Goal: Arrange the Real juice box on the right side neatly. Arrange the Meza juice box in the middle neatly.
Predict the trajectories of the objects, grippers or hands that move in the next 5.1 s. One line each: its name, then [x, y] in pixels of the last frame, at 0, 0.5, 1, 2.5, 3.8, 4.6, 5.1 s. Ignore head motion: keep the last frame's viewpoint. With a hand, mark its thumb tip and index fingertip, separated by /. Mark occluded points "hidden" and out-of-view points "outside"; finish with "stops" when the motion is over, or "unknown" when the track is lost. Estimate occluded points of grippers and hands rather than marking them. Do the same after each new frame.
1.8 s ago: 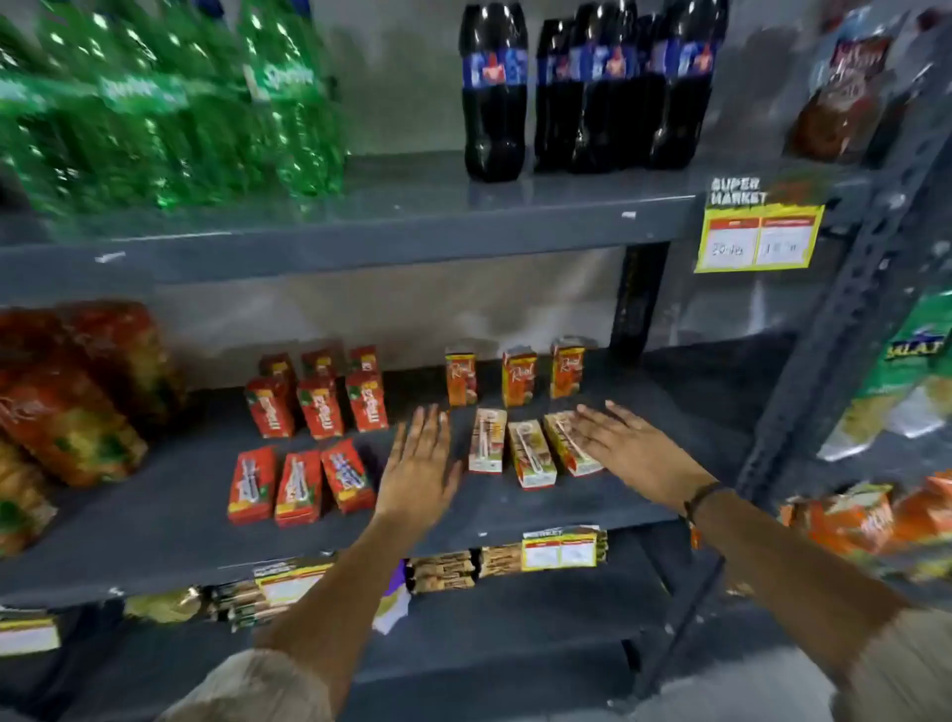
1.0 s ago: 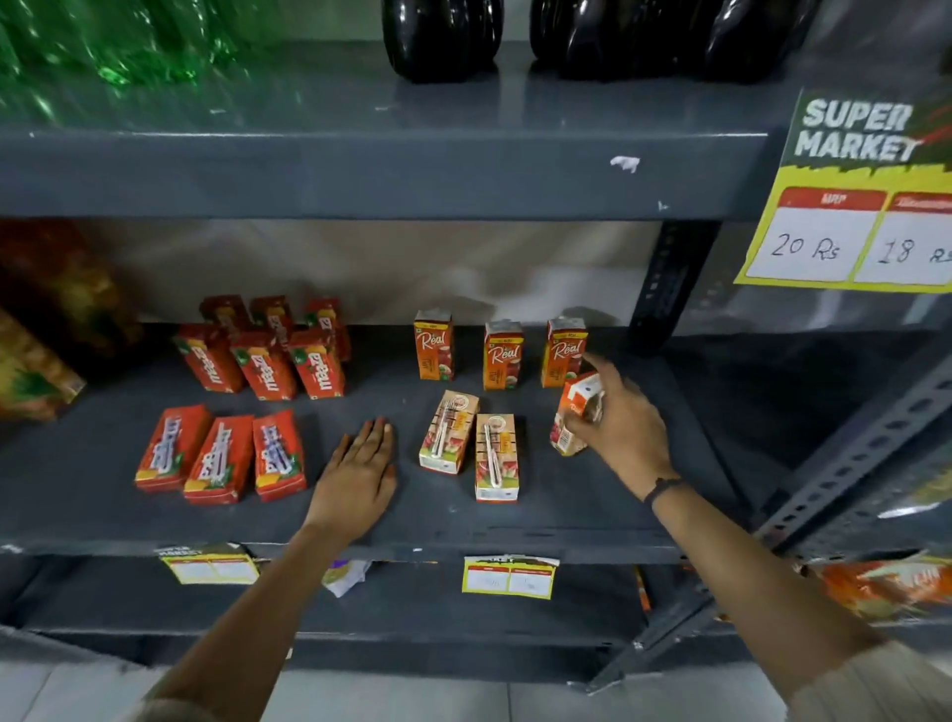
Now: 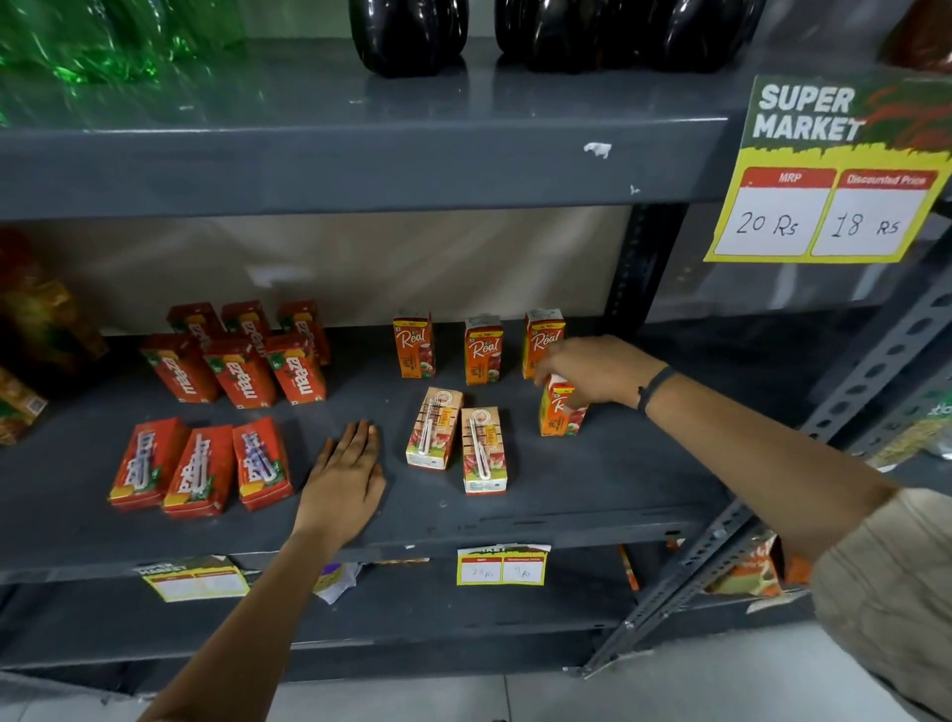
small orange Real juice box: [483, 448] [481, 443] [495, 411] [502, 391] stops
small orange Real juice box: [434, 427] [434, 427] [434, 427] [425, 434] [428, 402] [429, 393] [429, 393]
small red Maaza juice box: [262, 463] [262, 463] [262, 463] [262, 463] [262, 463] [262, 463] [226, 466]
left hand: [375, 463]/[372, 424] [376, 466]/[372, 423] [377, 462]/[372, 421] [377, 463]/[372, 420] [377, 462]/[373, 419] [196, 492]/[190, 440] [72, 476]/[67, 436]
right hand: [568, 404]/[537, 378] [489, 464]/[456, 471] [465, 385]/[502, 372] [435, 432]/[401, 415] [432, 384]/[402, 368] [304, 437]/[267, 412] [289, 493]/[245, 491]

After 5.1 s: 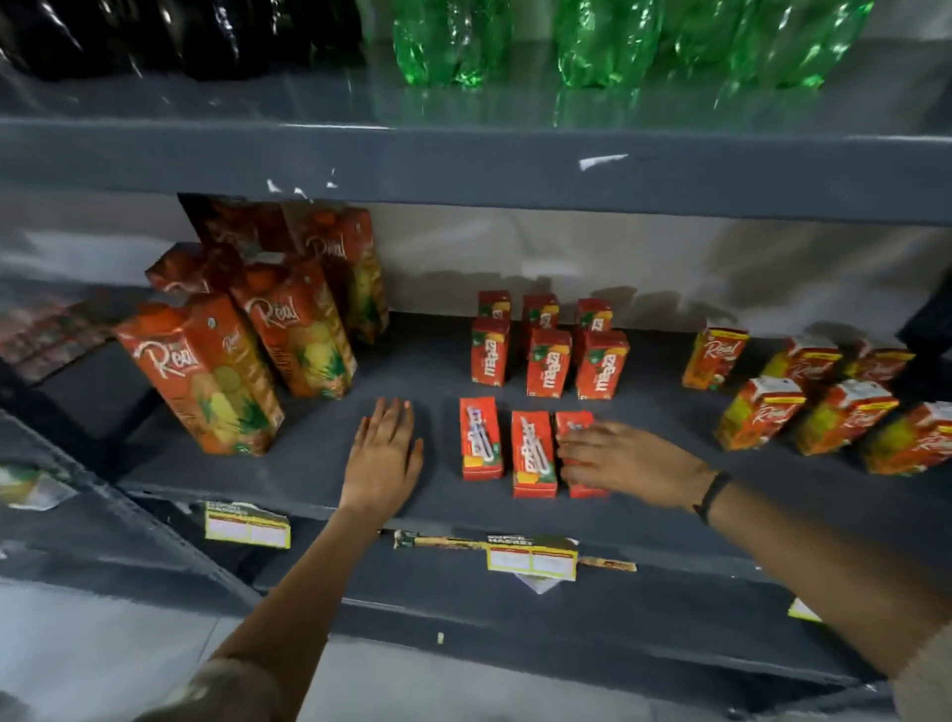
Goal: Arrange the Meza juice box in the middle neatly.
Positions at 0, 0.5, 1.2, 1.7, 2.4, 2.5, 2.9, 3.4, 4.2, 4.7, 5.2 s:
small red Maaza juice box: [580, 454] [612, 416] [601, 430] [593, 426] [578, 412] stops
small red Maaza juice box: [533, 453] [533, 453] [533, 453] [533, 453] [537, 415] [542, 418] [543, 416] [536, 417] [532, 409] stops
small red Maaza juice box: [479, 436] [479, 436] [479, 436] [479, 436] [479, 436] [479, 436] [479, 436] [479, 436] [476, 434] [474, 406] [476, 415]
left hand: [416, 438]/[404, 400] [429, 440]/[421, 409] stops
right hand: [617, 488]/[579, 480] [596, 415]/[635, 410] [605, 405]/[617, 396] [606, 405]/[568, 374] [526, 422]/[524, 370] [525, 397]/[552, 369] [545, 409]/[552, 381] [574, 396]/[564, 396] [481, 442]/[451, 441] [446, 390]/[489, 373] [453, 386]/[484, 379]

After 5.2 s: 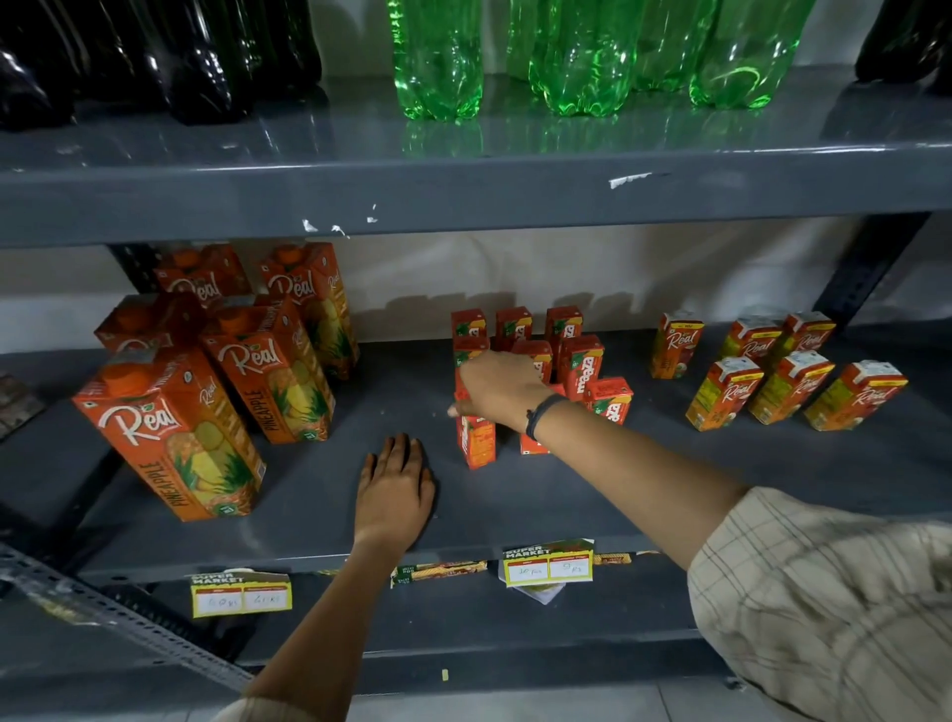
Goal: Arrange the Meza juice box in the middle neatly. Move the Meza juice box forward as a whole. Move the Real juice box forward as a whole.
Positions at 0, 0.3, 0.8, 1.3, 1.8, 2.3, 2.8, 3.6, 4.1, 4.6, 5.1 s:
small orange Real juice box: [855, 396] [855, 396] [855, 396] [855, 396] [855, 396] [855, 396] [855, 396] [855, 396] [855, 396] [838, 387] [824, 385]
small orange Real juice box: [723, 393] [723, 393] [723, 393] [723, 393] [723, 393] [723, 393] [723, 393] [723, 393] [723, 393] [748, 393] [749, 391]
small red Maaza juice box: [608, 405] [608, 405] [608, 405] [624, 401] [617, 405] [606, 472] [591, 477] [583, 480] stops
small red Maaza juice box: [538, 426] [538, 426] [538, 426] [557, 413] [555, 414] [544, 479] stops
small red Maaza juice box: [476, 433] [473, 431] [468, 430] [492, 427] [491, 428] [479, 487] [483, 483] [495, 483] stops
left hand: [423, 467]/[414, 434] [425, 468]/[414, 436] [465, 469]/[445, 428] [511, 459]/[489, 423] [516, 461]/[510, 426] [507, 535]/[504, 493] [521, 534]/[491, 442] [581, 552]/[577, 538] [726, 439]/[678, 391] [759, 417]/[718, 385] [774, 425]/[736, 386]
right hand: [450, 408]/[480, 397] [454, 406]/[447, 360] [616, 447]/[636, 402] [567, 441]/[587, 408] [564, 452]/[555, 412] [554, 527]/[554, 486] [545, 522]/[554, 474] [735, 470]/[733, 451] [876, 438]/[895, 412] [826, 413]/[824, 383] [810, 424]/[783, 382]

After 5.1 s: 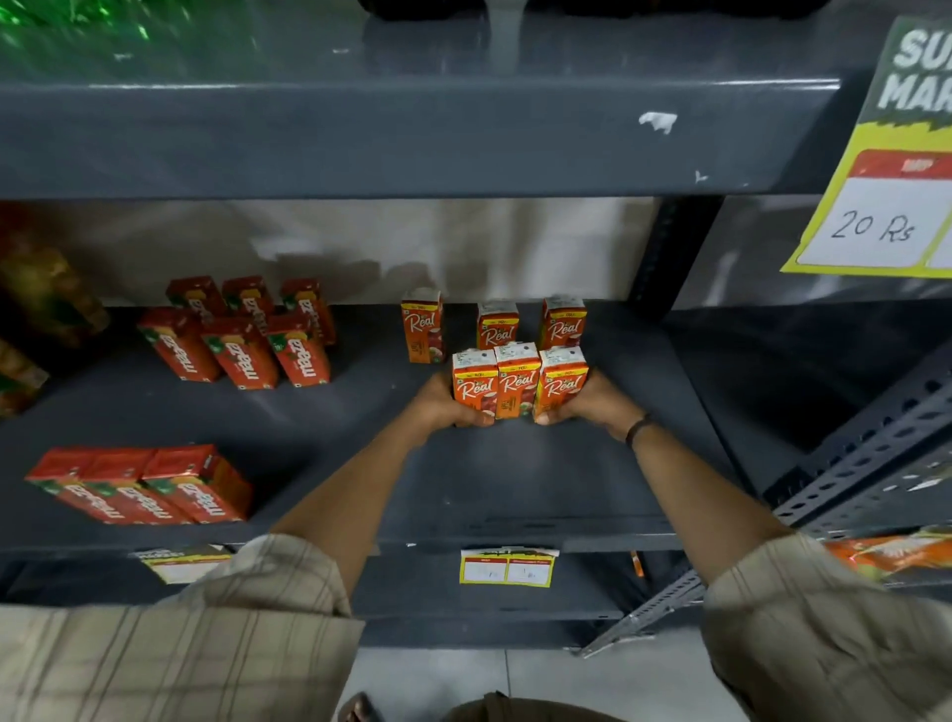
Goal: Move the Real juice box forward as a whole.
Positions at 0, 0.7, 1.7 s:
small orange Real juice box: [561, 383] [545, 388] [549, 477]
small orange Real juice box: [516, 381] [502, 388] [495, 479]
small orange Real juice box: [474, 386] [459, 386] [442, 479]
left hand: [494, 425]/[483, 376] [481, 430]/[476, 375] [484, 525]/[453, 442]
right hand: [537, 425]/[538, 374] [515, 427]/[521, 376] [504, 522]/[522, 441]

